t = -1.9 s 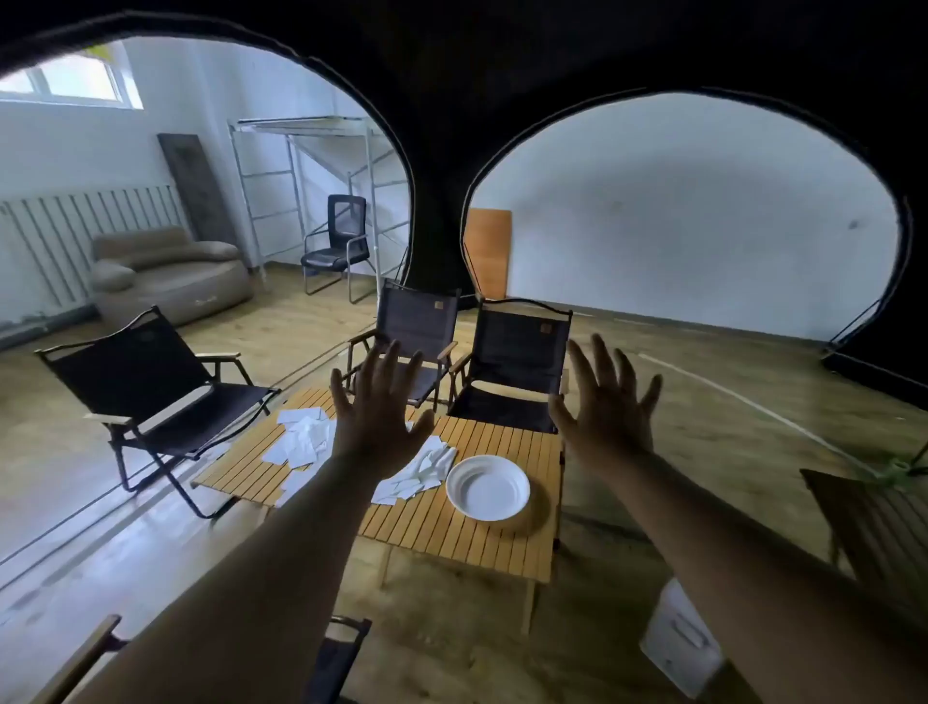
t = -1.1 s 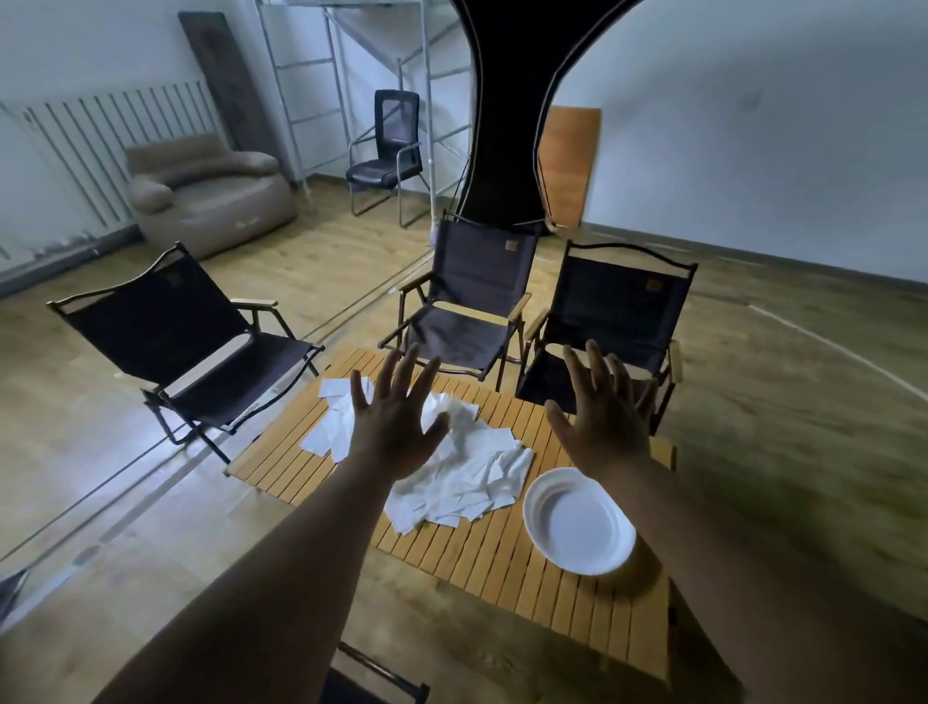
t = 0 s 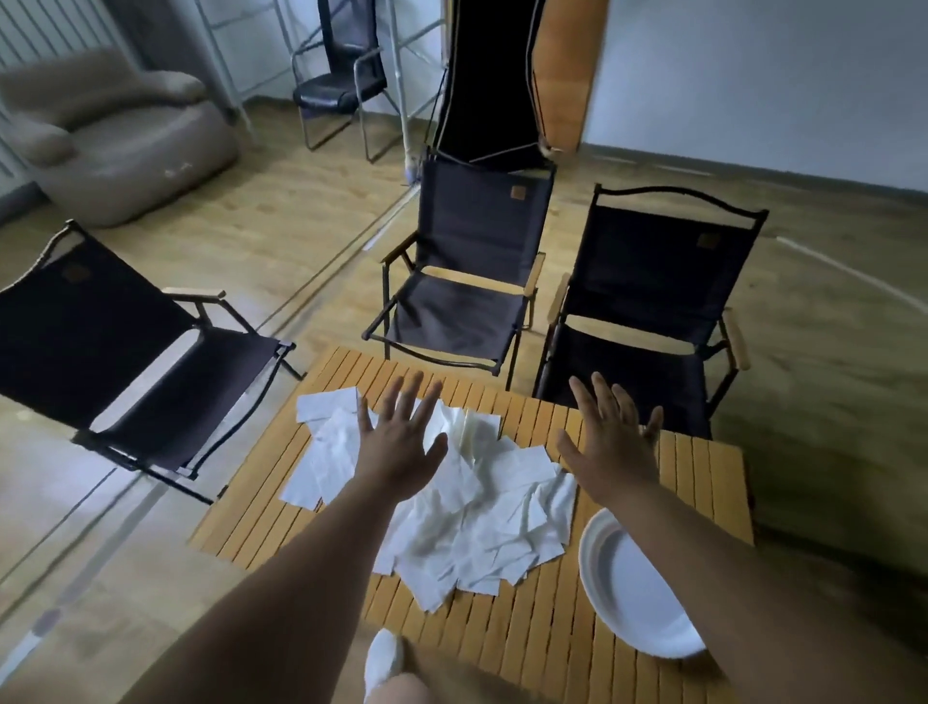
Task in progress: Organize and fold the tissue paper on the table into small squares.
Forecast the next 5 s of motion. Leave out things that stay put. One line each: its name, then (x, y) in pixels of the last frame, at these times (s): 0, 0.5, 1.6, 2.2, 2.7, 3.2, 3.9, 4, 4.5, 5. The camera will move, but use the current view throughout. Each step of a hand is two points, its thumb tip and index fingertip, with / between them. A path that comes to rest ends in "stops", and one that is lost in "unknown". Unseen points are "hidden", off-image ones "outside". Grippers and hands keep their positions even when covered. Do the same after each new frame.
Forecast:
white tissue: hidden (353, 528) (353, 528) (353, 528) (353, 528) (353, 528) (353, 528) (353, 528) (354, 530) (357, 572)
left hand: (445, 430)/(436, 378) (398, 440)/(405, 395) (410, 497)/(417, 454) (429, 536)/(431, 495) (437, 503)/(438, 466) (423, 515)/(424, 481) (338, 568)/(345, 536) (340, 564)/(347, 536) (338, 526)/(344, 519) (352, 541)/(356, 538)
right hand: (561, 426)/(576, 378) (467, 446)/(494, 407) (460, 496)/(483, 460) (447, 528)/(469, 493) (458, 504)/(478, 475) (450, 530)/(469, 500) (361, 578)/(377, 541) (364, 571)/(379, 537) (397, 531)/(392, 528) (414, 558)/(410, 558)

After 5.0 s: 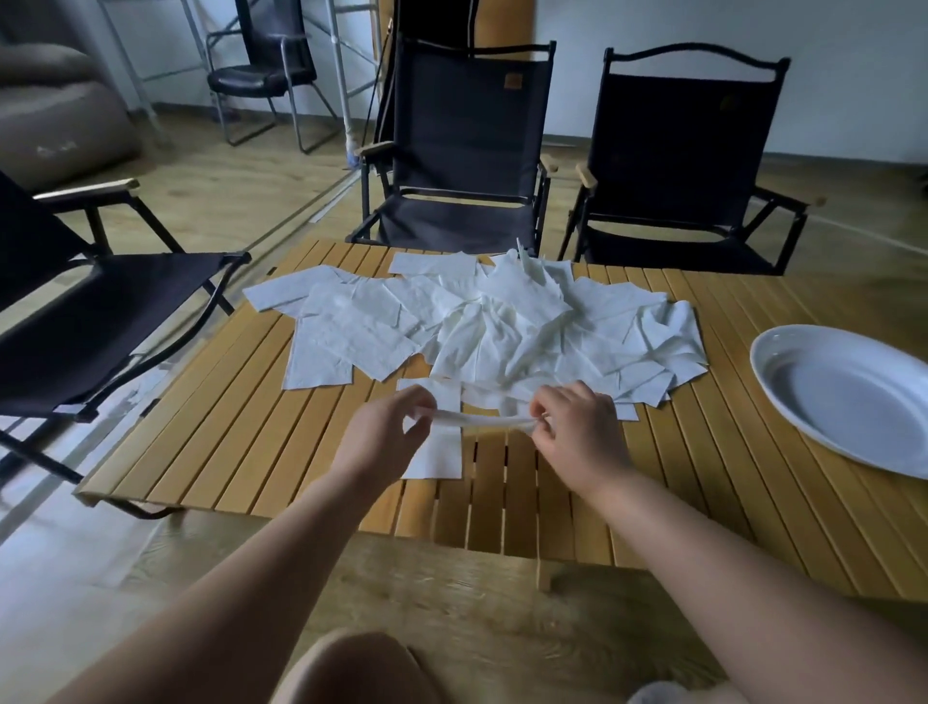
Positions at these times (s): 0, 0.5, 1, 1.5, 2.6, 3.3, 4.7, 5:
white tissue: (477, 421) (588, 483) (584, 511) (579, 521) (579, 521) hidden hidden hidden
white tissue: (435, 438) (435, 438) (435, 438) (433, 414) (563, 480) (566, 511) (567, 492) (567, 492)
left hand: (427, 418)/(433, 412) (507, 443)/(509, 456) (498, 477)/(486, 483) (460, 464)/(449, 426) (503, 451)/(506, 457) (502, 477)/(495, 472) (514, 394)/(521, 384) (515, 387)/(517, 386)
right hand: (543, 423)/(538, 422) (629, 458)/(627, 447) (607, 488)/(613, 481) (603, 474)/(612, 451) (609, 459)/(607, 457) (604, 488)/(617, 490) (566, 401)/(559, 401) (572, 394)/(567, 387)

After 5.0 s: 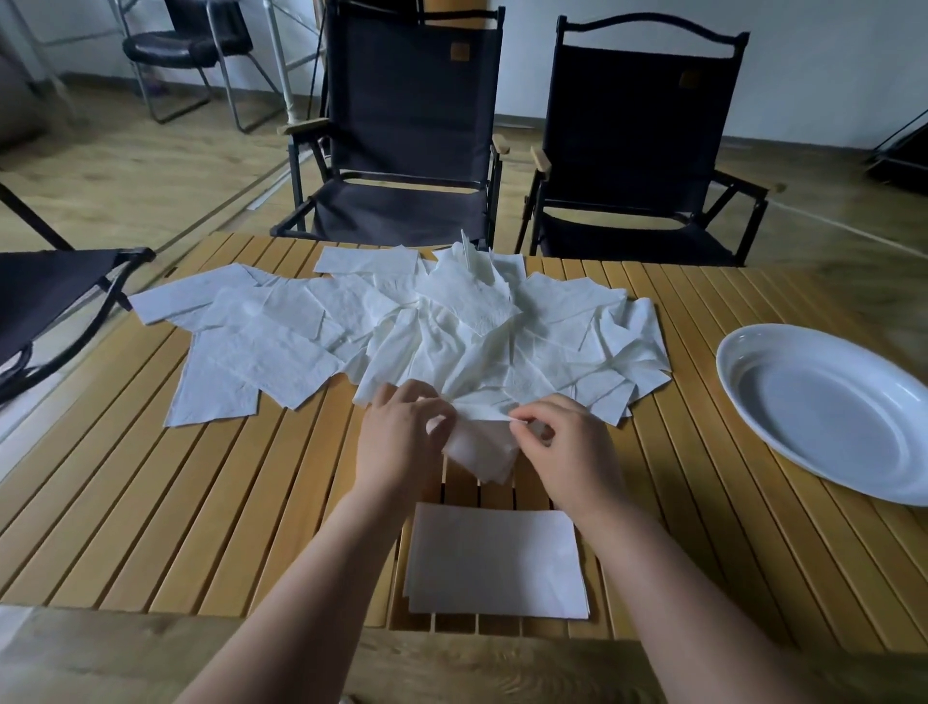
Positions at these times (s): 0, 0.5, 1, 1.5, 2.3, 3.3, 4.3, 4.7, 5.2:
white tissue: (481, 438) (522, 455) (496, 542) (488, 569) stops
white tissue: hidden hidden (458, 442) (458, 442) (458, 442) (462, 444) (493, 470) (475, 451) (498, 489)
left hand: (451, 414)/(454, 411) (457, 427)/(468, 423) (442, 482)/(443, 490) (443, 508)/(430, 509) (425, 448)/(426, 414) (434, 455)/(435, 428) (438, 444)/(444, 449) (427, 394)/(440, 407) (423, 413)/(411, 382)
right hand: (517, 421)/(511, 412) (557, 416)/(554, 413) (557, 486)/(562, 487) (550, 516)/(557, 516) (508, 477)/(516, 461) (504, 463)/(505, 473) (559, 441)/(560, 450) (526, 454)/(521, 444) (546, 436)/(538, 451)

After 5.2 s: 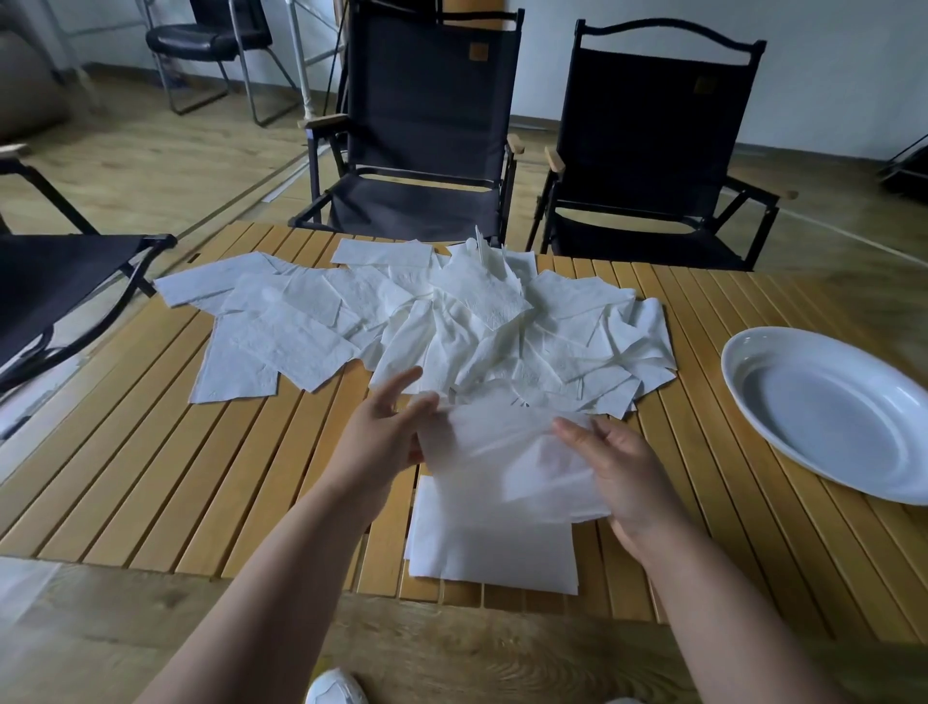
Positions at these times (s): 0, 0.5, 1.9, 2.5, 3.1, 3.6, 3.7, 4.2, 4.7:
white tissue: (510, 462) (519, 452) (499, 533) (496, 543) (496, 543) (496, 543) (496, 543) hidden hidden
white tissue: hidden hidden (470, 432) (470, 432) (470, 425) (496, 463) (499, 479) (500, 532) (495, 534)
left hand: (437, 396)/(426, 367) (467, 431)/(474, 399) (440, 485)/(439, 487) (441, 456)/(430, 422) (424, 424)/(426, 422) (443, 417)/(452, 419) (445, 431)/(455, 435) (441, 488)/(451, 485) (437, 483)/(436, 458)
right hand: (554, 421)/(547, 435) (568, 417)/(558, 419) (550, 492)/(559, 501) (542, 467)/(555, 458) (516, 449)/(518, 457) (551, 432)/(553, 431) (550, 442)/(551, 437) (545, 504)/(555, 507) (542, 501)/(554, 481)

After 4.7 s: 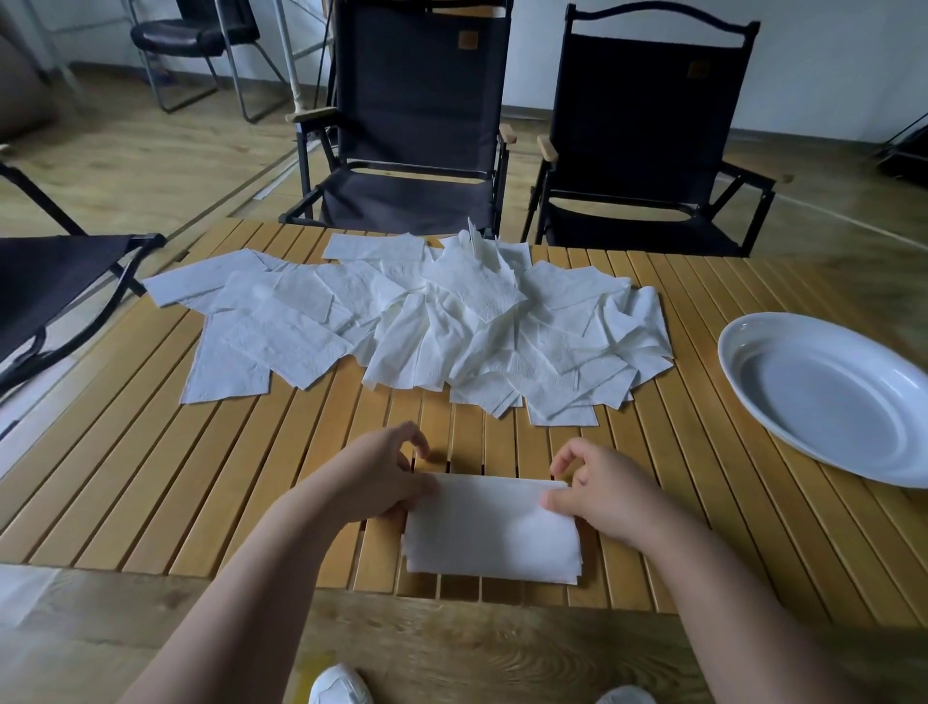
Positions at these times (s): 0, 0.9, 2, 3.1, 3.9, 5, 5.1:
white tissue: (566, 417) (560, 422) (521, 424) (493, 524) (492, 532) stops
white tissue: (409, 351) (409, 351) (409, 351) (409, 351) (409, 351) (446, 378) (469, 390)
left hand: (432, 477)/(431, 453) (518, 431)/(539, 415) (482, 419)/(491, 389) (451, 495)/(431, 503) (431, 396)/(417, 367) (409, 369)/(419, 350) (428, 353)/(431, 339)
right hand: (538, 493)/(550, 472) (587, 437)/(581, 410) (584, 429)/(582, 418) (555, 495)/(573, 520) (517, 410)/(528, 393) (471, 378)/(471, 380) (492, 375)/(491, 380)

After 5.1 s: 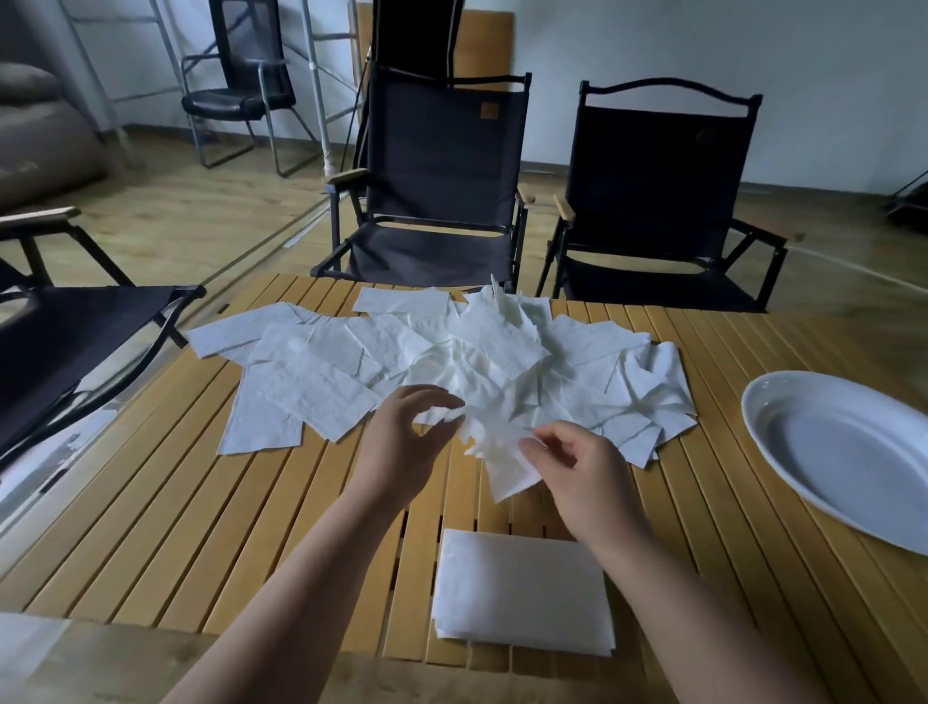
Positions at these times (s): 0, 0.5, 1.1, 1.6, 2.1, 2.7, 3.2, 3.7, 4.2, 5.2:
white tissue: (502, 453) (553, 519) (552, 523) (533, 509) (533, 532) (524, 588) (509, 585) (516, 589) stops
white tissue: hidden hidden hidden hidden (593, 445) (593, 445) (593, 445) (593, 445) (593, 445) (568, 458)
left hand: (460, 413)/(464, 400) (486, 460)/(470, 441) (485, 496)/(491, 498) (469, 473)/(481, 474) (475, 484)/(486, 500) (476, 540)/(460, 556) (455, 559)/(440, 531) (468, 522)/(440, 516) (565, 464)/(553, 449) (532, 482)/(532, 485)
right hand: (523, 437)/(522, 442) (605, 472)/(593, 467) (600, 486)/(595, 482) (604, 488)/(609, 484) (590, 491)/(590, 502) (564, 549)/(582, 560) (567, 556)/(591, 555) (585, 528)/(607, 523) (635, 452)/(634, 430) (618, 467)/(612, 464)

